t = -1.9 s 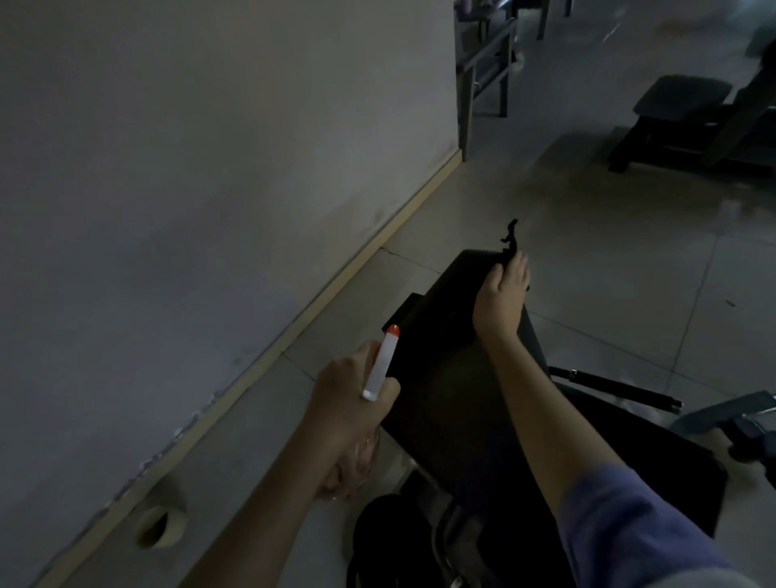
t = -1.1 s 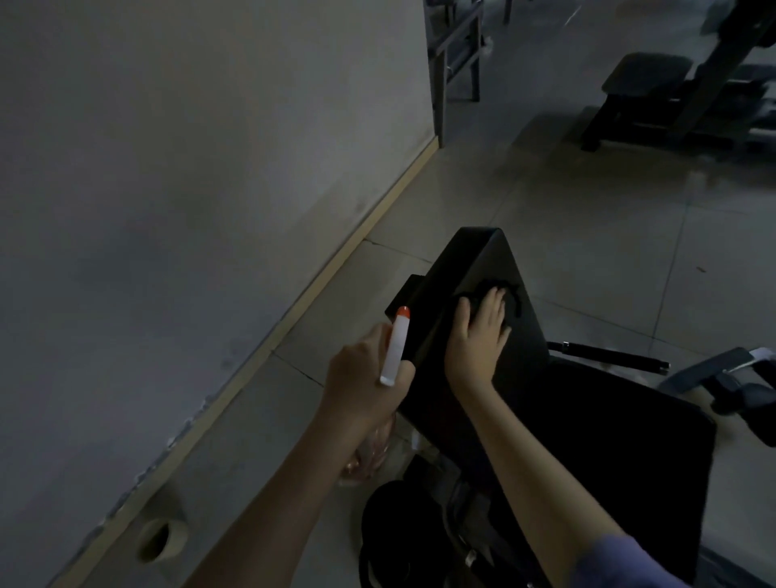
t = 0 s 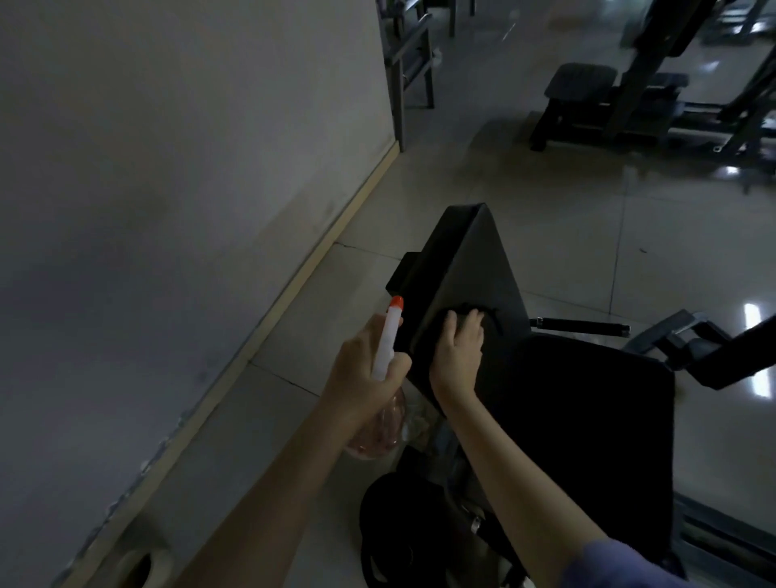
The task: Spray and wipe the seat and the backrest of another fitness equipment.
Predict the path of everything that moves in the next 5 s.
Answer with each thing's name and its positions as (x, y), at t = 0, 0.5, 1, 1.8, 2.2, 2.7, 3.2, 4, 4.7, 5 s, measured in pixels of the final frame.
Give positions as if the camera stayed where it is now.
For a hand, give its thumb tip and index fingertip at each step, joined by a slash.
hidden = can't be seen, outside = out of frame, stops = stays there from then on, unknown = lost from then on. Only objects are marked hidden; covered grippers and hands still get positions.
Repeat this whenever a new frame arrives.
pink spray bottle with white and orange trigger: (382, 398) (385, 400) (407, 420) (480, 473) (492, 427) (483, 376) (462, 351) (460, 343) stops
black cleaning cloth: (468, 315) (472, 340) (500, 381) (532, 372) (537, 361) (536, 347) (521, 285) (511, 279) (495, 313) (492, 332)
left hand: (404, 345)/(398, 296) (405, 346)/(398, 302) (427, 389)/(416, 368) (489, 398)/(486, 396) (501, 362)/(503, 372) (505, 318)/(492, 302) (472, 296)/(466, 275) (464, 293)/(466, 271) (463, 291)/(464, 277) (467, 306)/(477, 283)
right hand: (451, 315)/(476, 305) (464, 338)/(481, 331) (509, 360)/(502, 364) (535, 347)/(519, 355) (544, 338)/(526, 347) (542, 323)/(523, 333) (516, 282)/(525, 277) (504, 275)/(520, 274) (477, 323)/(497, 305) (479, 333)/(497, 322)

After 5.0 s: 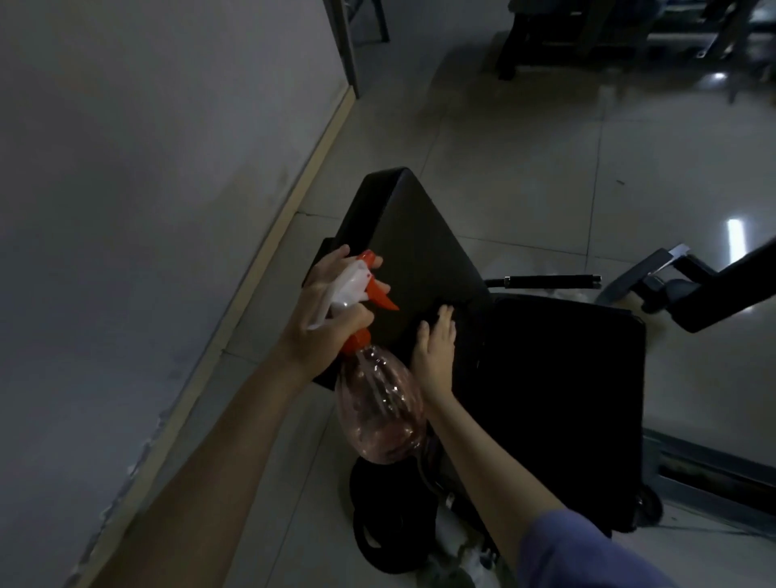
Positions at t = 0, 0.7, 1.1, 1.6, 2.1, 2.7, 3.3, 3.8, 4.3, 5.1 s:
pink spray bottle with white and orange trigger: (370, 366) (337, 407) (334, 405) (340, 403) (380, 440) (434, 506) (454, 434) (429, 374) (403, 350) (402, 339)
black cleaning cloth: (439, 316) (433, 335) (431, 349) (439, 362) (484, 388) (527, 382) (541, 380) (522, 366) (464, 301) (461, 262)
left hand: (376, 315)/(393, 279) (356, 356)/(378, 339) (358, 356)/(380, 332) (361, 349)/(379, 330) (395, 410)/(399, 366) (445, 434)/(441, 439) (462, 364)/(465, 379) (453, 323)/(420, 294) (415, 296)/(399, 272) (408, 289)/(395, 276)
right hand: (424, 321)/(445, 303) (415, 349)/(438, 324) (413, 367)/(436, 340) (425, 369)/(444, 347) (491, 361)/(472, 364) (536, 355)/(517, 355) (552, 353)/(528, 354) (528, 339)/(511, 344) (453, 302)/(469, 291) (455, 267)/(470, 251)

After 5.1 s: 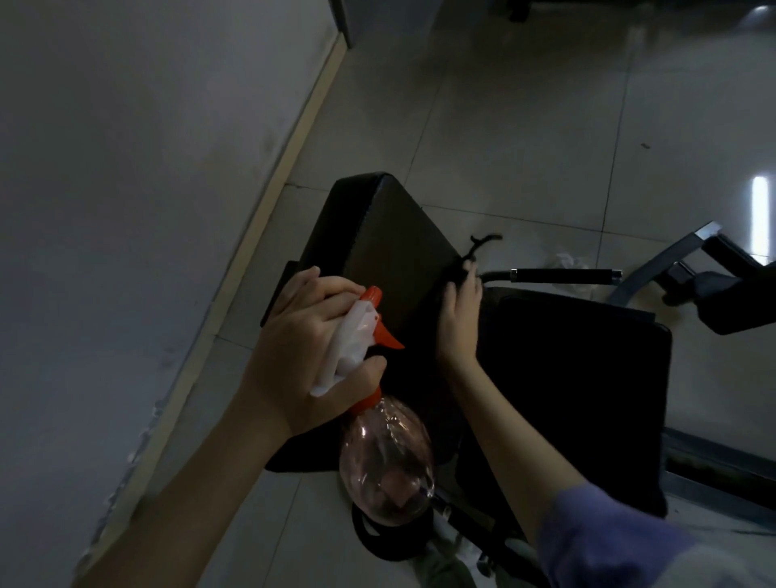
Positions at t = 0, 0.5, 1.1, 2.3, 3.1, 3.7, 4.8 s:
pink spray bottle with white and orange trigger: (377, 416) (377, 414) (377, 421) (347, 484) (435, 568) (468, 498) (404, 381)
black cleaning cloth: (458, 276) (451, 318) (456, 386) (470, 399) (537, 438) (547, 430) (504, 378)
left hand: (384, 353)/(371, 323) (383, 350)/(369, 321) (381, 356)/(368, 324) (360, 415)/(355, 406) (455, 508)/(452, 464) (480, 425)/(478, 427) (425, 329)/(398, 268)
right hand: (451, 284)/(470, 261) (429, 347)/(454, 317) (408, 417)/(443, 387) (472, 403)/(472, 390) (542, 418)/(527, 412) (556, 410)/(543, 402) (510, 368)/(492, 363)

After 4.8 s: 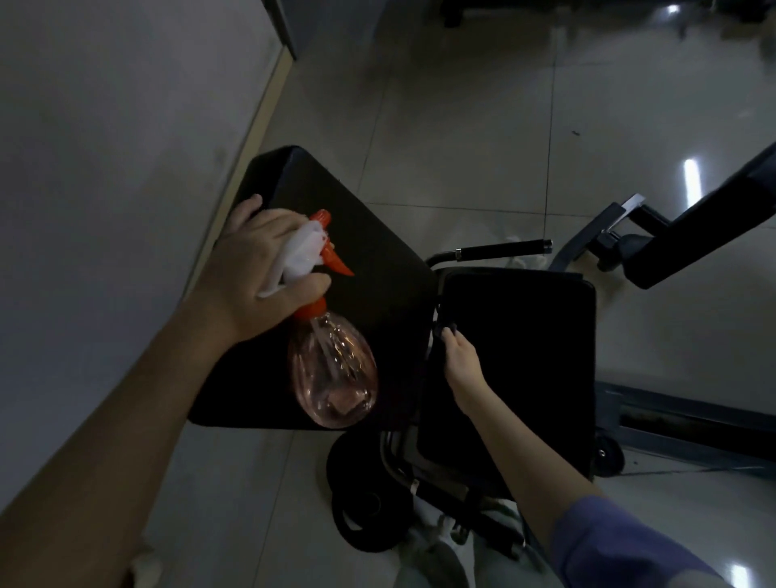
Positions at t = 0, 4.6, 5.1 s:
pink spray bottle with white and orange trigger: (324, 330) (222, 511) outside
black cleaning cloth: (443, 339) (377, 434) (269, 340)
left hand: (332, 275)/(313, 230) (236, 480)/(243, 449) (208, 531)/(209, 503)
right hand: (446, 328)/(431, 327) (383, 414)/(375, 418) (252, 349)/(259, 304)

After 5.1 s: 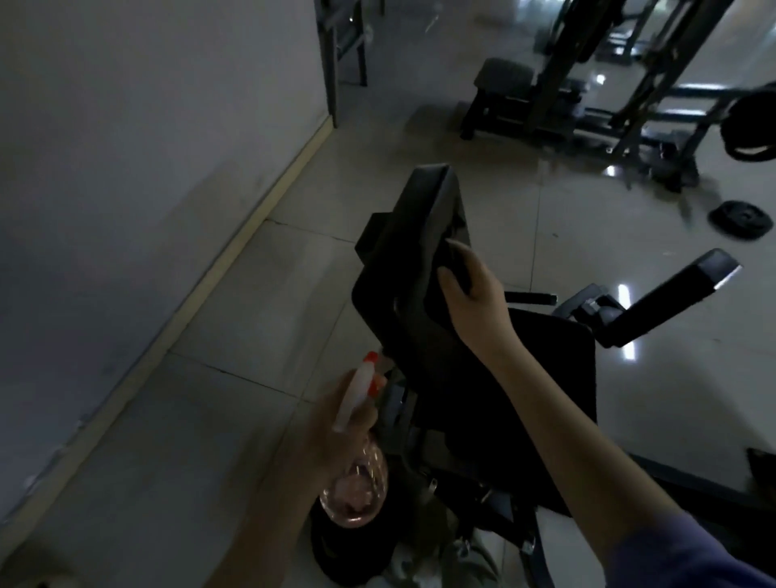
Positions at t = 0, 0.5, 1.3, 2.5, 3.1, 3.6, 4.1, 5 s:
pink spray bottle with white and orange trigger: (356, 449) (368, 447) (392, 458) (382, 491) (371, 495) (370, 499) (384, 502) (401, 498)
black cleaning cloth: (450, 267) (374, 254) (372, 251) (350, 310) (365, 333) (374, 339) (395, 355) (414, 373)
left hand: (381, 399)/(384, 378) (387, 394)/(394, 384) (400, 409)/(401, 405) (380, 440)/(384, 438) (362, 434)/(370, 441) (364, 448)/(370, 448) (373, 455)/(378, 449) (386, 459)/(390, 452)
right hand: (441, 268)/(443, 244) (378, 265)/(368, 248) (376, 262)/(367, 239) (363, 312)/(347, 293) (381, 363)/(360, 338) (389, 356)/(355, 334) (410, 378)/(377, 358) (441, 390)/(408, 385)

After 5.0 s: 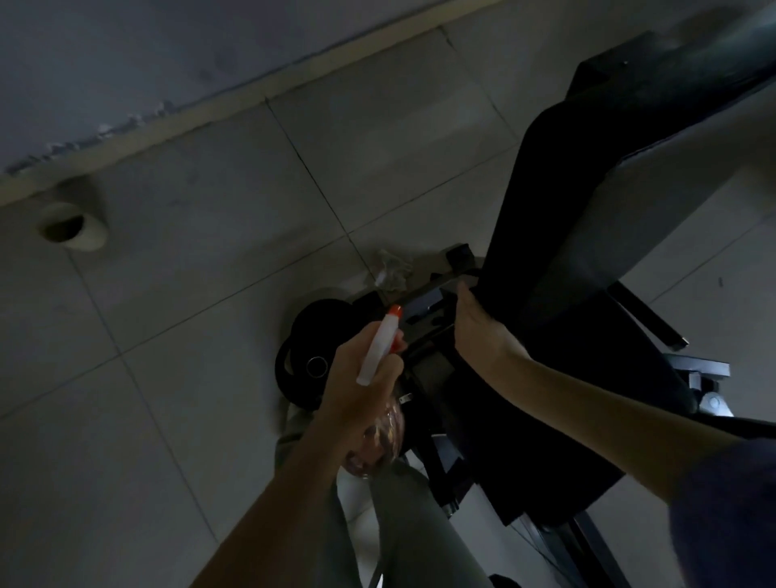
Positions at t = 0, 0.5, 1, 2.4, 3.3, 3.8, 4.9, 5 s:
pink spray bottle with white and orange trigger: (378, 402) (362, 407) (376, 412) (284, 181) (385, 17) (411, 30) (439, 43) (446, 29)
black cleaning cloth: (480, 297) (466, 327) (470, 327) (659, 124) (642, 225) (587, 280) (577, 227) (577, 227)
left hand: (394, 356)/(402, 352) (380, 359)/(390, 352) (396, 362)/(413, 335) (366, 144)/(389, 112) (481, 14)/(496, 50) (517, 54)/(513, 55) (557, 94)/(528, 93) (569, 70)/(538, 73)
right hand: (493, 336)/(464, 303) (469, 357)/(464, 342) (457, 362)/(452, 354) (654, 108)/(697, 93) (686, 222)/(679, 240) (594, 299)/(608, 346) (634, 225)/(614, 249) (636, 227)/(617, 266)

